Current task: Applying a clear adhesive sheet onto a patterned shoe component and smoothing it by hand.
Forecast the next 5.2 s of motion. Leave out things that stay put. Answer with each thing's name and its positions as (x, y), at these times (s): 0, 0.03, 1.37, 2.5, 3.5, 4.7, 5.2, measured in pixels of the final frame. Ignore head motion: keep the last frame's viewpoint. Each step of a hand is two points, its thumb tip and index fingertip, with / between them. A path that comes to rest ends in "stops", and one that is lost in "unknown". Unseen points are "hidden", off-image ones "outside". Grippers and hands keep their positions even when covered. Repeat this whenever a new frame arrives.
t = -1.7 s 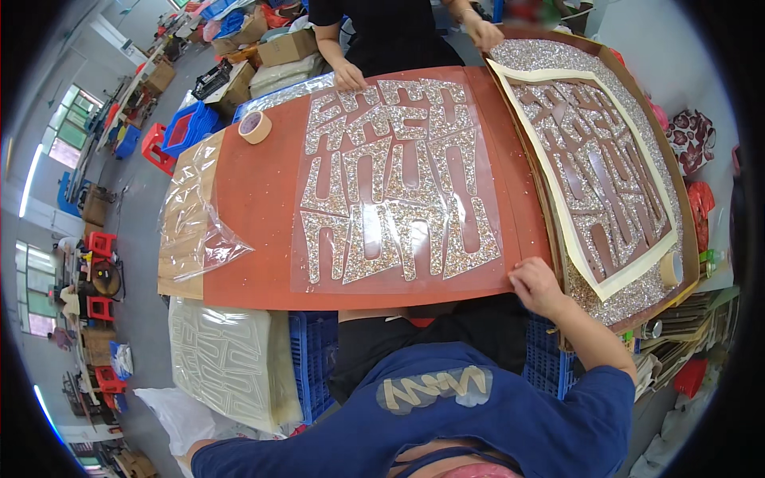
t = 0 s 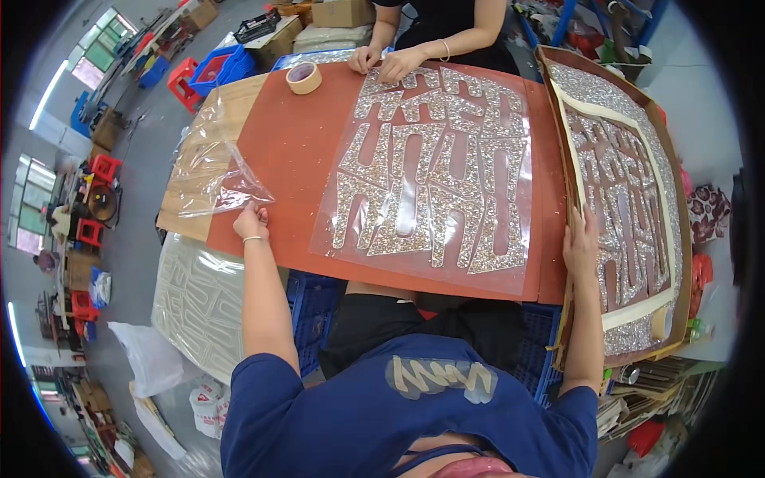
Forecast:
clear plastic adhesive sheet: (215, 170) (217, 169) (199, 169) (223, 192) (243, 200) (237, 179) (266, 160)
left hand: (250, 199)/(252, 203) (255, 198)/(257, 202) (248, 203)/(250, 205) (209, 245)/(215, 238) (203, 275)/(211, 274) (203, 271)/(178, 245) (219, 248)/(189, 212)
right hand: (574, 228)/(579, 209) (573, 225)/(579, 205) (341, 186)/(345, 181) (277, 228)/(276, 228) (309, 208)/(311, 204) (409, 170)/(393, 162) (440, 180)/(426, 172)

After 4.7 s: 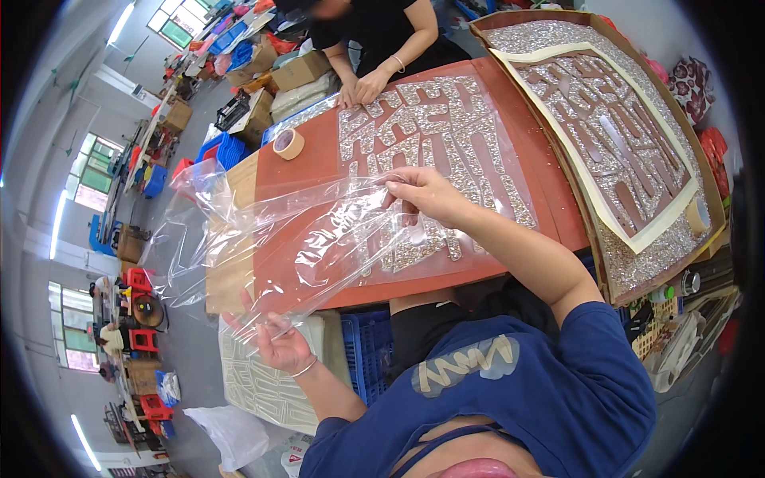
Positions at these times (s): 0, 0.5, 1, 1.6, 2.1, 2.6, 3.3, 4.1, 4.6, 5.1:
clear plastic adhesive sheet: (257, 245) (275, 222) (331, 152) (380, 287) (379, 312) (418, 301) (435, 298) (357, 314) (341, 337) (366, 342)
left hand: (254, 326)/(228, 314) (261, 302)/(229, 284) (319, 211)/(320, 187) (364, 231)/(354, 221) (396, 289)/(385, 277) (347, 298)/(347, 283) (352, 303)/(324, 271) (335, 245)/(337, 228) (316, 261)/(319, 239) (345, 262)/(332, 244)
right hand: (388, 187)/(376, 186) (420, 185)/(409, 183) (510, 152)/(498, 149) (517, 174)/(511, 173) (527, 198)/(515, 204) (511, 206)/(502, 212) (510, 209)/(499, 211) (518, 218)/(511, 207) (517, 267)/(512, 238) (526, 376)/(514, 369)

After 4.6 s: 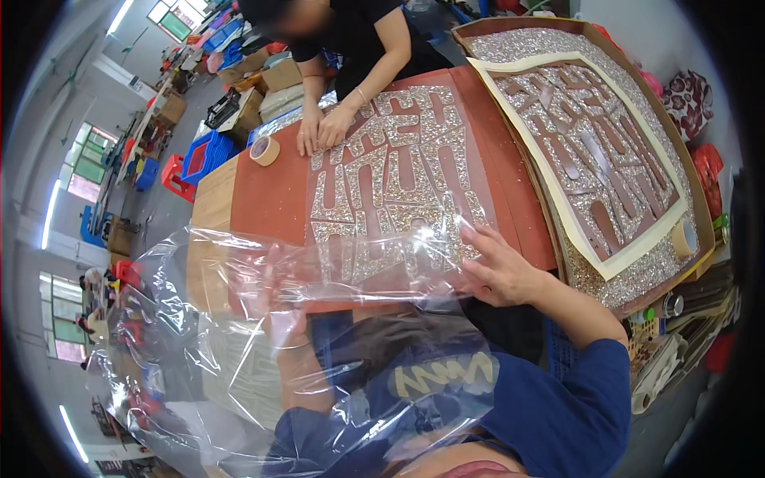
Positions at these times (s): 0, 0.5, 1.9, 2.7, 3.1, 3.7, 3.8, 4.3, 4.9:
clear plastic adhesive sheet: (287, 347) (303, 354) (394, 159) (386, 150) (381, 156) (400, 172) (401, 166) (396, 184) (388, 185)
left hand: (269, 274)/(276, 252) (297, 276)/(287, 257) (353, 275)/(313, 240) (357, 269)/(316, 235) (357, 259)/(305, 225) (343, 250)/(299, 222) (339, 247)/(298, 221) (309, 241)/(303, 225) (303, 243)/(295, 227)
right hand: (469, 289)/(458, 262) (454, 405)/(434, 399) (510, 137)/(500, 143) (515, 135)/(503, 141) (491, 165)/(480, 178) (504, 217)/(498, 218) (509, 214)/(503, 213) (520, 256)/(511, 253) (523, 250)/(518, 237)

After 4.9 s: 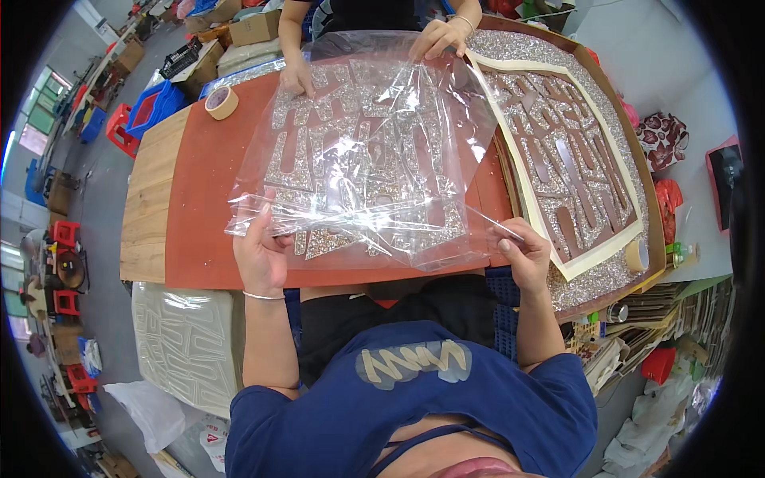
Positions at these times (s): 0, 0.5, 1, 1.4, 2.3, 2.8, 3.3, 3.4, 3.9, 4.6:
clear plastic adhesive sheet: (371, 155) (369, 165) (359, 166) (343, 160) (353, 182) (352, 163) (348, 159) (342, 158) (348, 164) (344, 189)
left hand: (262, 209)/(252, 190) (269, 207)/(259, 191) (255, 207)/(257, 192) (248, 216)/(246, 204) (268, 251)/(272, 248) (274, 250)/(275, 243) (293, 240)/(291, 232) (289, 242)/(288, 231) (312, 227)/(310, 233) (320, 276)/(306, 269)
right hand: (500, 243)/(496, 228) (510, 251)/(500, 240) (505, 254)/(495, 244) (501, 258)/(488, 247) (495, 271)/(492, 262) (507, 236)/(489, 237) (497, 222)/(494, 209) (488, 228)/(483, 218) (506, 229)/(500, 226) (508, 266)/(500, 261)

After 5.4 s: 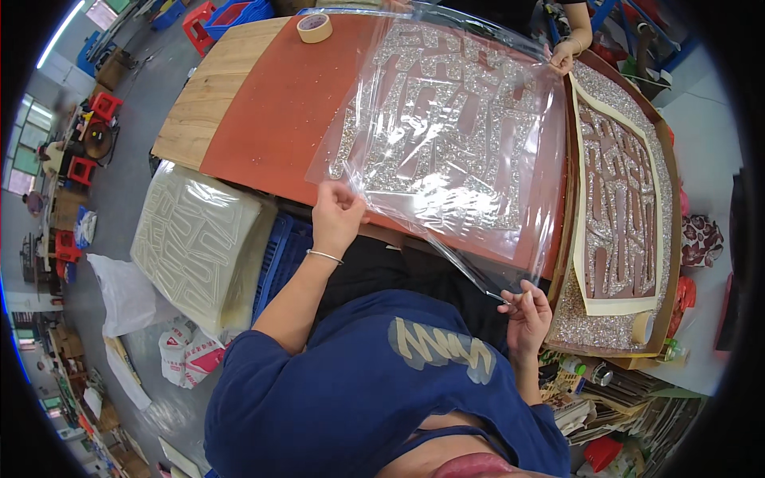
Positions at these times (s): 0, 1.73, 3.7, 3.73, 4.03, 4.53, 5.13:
clear plastic adhesive sheet: (454, 143) (450, 131) (449, 125) (450, 125) (451, 123) (454, 132) (445, 136)
left hand: (360, 197)/(350, 193) (348, 161)/(354, 182) (307, 189)/(314, 186) (307, 193)/(315, 190) (302, 169)/(308, 175) (318, 170)/(315, 175) (315, 181)/(317, 184)
right hand: (530, 294)/(524, 283) (521, 285)/(516, 271) (513, 268)/(505, 261) (511, 268)/(505, 259) (505, 268)/(499, 257) (513, 255)/(513, 243) (507, 257)/(507, 246)

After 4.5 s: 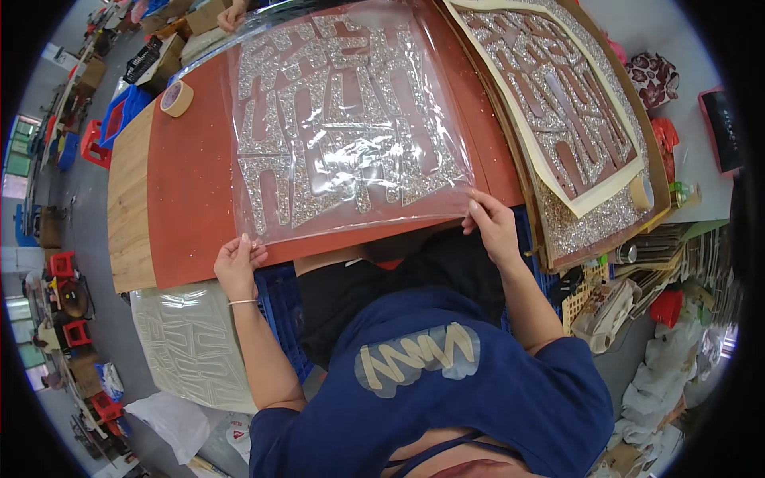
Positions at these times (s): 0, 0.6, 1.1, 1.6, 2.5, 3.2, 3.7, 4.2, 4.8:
left hand: (244, 235)/(245, 239) (250, 244)/(254, 244) (255, 236)/(260, 241) (260, 241)/(260, 244) (261, 241)/(258, 247) (264, 242)/(262, 246) (329, 234)/(296, 211) (332, 241)/(285, 227) (328, 244)/(280, 230)
right hand: (470, 205)/(463, 192) (466, 208)/(459, 198) (464, 204)/(459, 194) (463, 207)/(458, 195) (466, 186)/(467, 178) (282, 158)/(279, 123) (259, 172)/(255, 145) (245, 177)/(245, 140) (405, 177)/(414, 140)

